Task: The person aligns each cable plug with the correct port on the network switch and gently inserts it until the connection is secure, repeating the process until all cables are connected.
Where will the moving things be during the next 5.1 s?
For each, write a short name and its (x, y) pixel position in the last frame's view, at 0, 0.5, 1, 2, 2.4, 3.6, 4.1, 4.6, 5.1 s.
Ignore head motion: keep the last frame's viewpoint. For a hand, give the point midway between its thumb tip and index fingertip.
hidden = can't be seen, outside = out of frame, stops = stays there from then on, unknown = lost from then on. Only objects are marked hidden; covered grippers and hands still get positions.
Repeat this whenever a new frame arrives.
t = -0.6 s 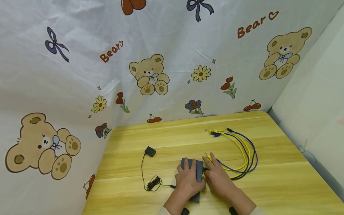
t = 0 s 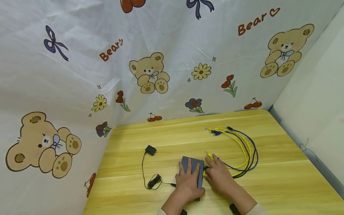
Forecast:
left hand: (205, 177) (204, 176) (204, 175) (203, 170) (204, 161) (208, 171) (209, 176) (203, 172) (201, 170)
right hand: (209, 179) (218, 166) (221, 164) (222, 165) (221, 167) (210, 170) (212, 177) (211, 181) (209, 179)

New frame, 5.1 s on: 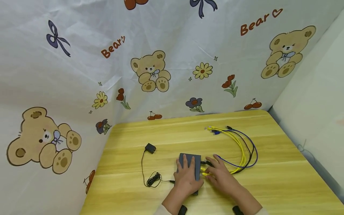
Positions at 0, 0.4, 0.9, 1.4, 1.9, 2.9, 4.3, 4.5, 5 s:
blue ethernet cable: (256, 150) (256, 150) (256, 150) (256, 150) (256, 150) (256, 150) (253, 150) (251, 150) (244, 153)
left hand: (201, 168) (201, 167) (200, 166) (200, 165) (201, 165) (202, 167) (204, 165) (206, 165) (210, 168)
right hand: (208, 178) (208, 177) (209, 177) (207, 177) (206, 177) (207, 174) (223, 165) (221, 166) (215, 172)

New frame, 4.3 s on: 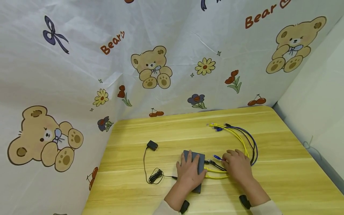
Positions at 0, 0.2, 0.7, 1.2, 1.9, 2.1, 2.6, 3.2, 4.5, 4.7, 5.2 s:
blue ethernet cable: (256, 148) (254, 149) (248, 151) (248, 153) (248, 153) (248, 154) (249, 155) stops
left hand: (206, 163) (209, 163) (213, 166) (215, 169) (212, 172) (213, 172) (208, 169) (207, 177) (206, 174) stops
right hand: (225, 163) (223, 164) (218, 170) (215, 171) (214, 174) (214, 174) (215, 176) (216, 177) (213, 179) stops

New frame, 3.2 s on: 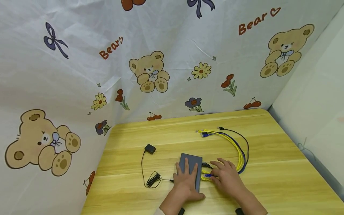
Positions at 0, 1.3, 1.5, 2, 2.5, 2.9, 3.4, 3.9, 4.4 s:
right hand: (213, 179) (211, 181) (211, 182) (210, 182) (210, 182) (211, 182) (210, 181) (217, 163) (218, 169)

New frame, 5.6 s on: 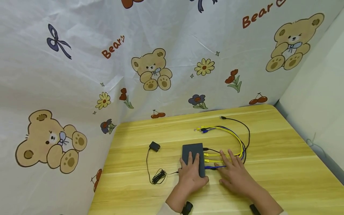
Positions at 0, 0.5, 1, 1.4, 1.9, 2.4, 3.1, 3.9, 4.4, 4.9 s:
left hand: (206, 165) (206, 166) (206, 166) (207, 166) (207, 169) (210, 166) (216, 170) (207, 170) stops
right hand: (219, 175) (224, 184) (222, 185) (219, 178) (219, 167) (220, 165) (217, 172) (214, 178) stops

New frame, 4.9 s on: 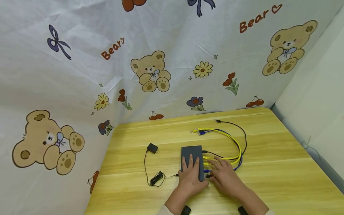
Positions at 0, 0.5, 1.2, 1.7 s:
left hand: (206, 169) (208, 170) (210, 175) (210, 175)

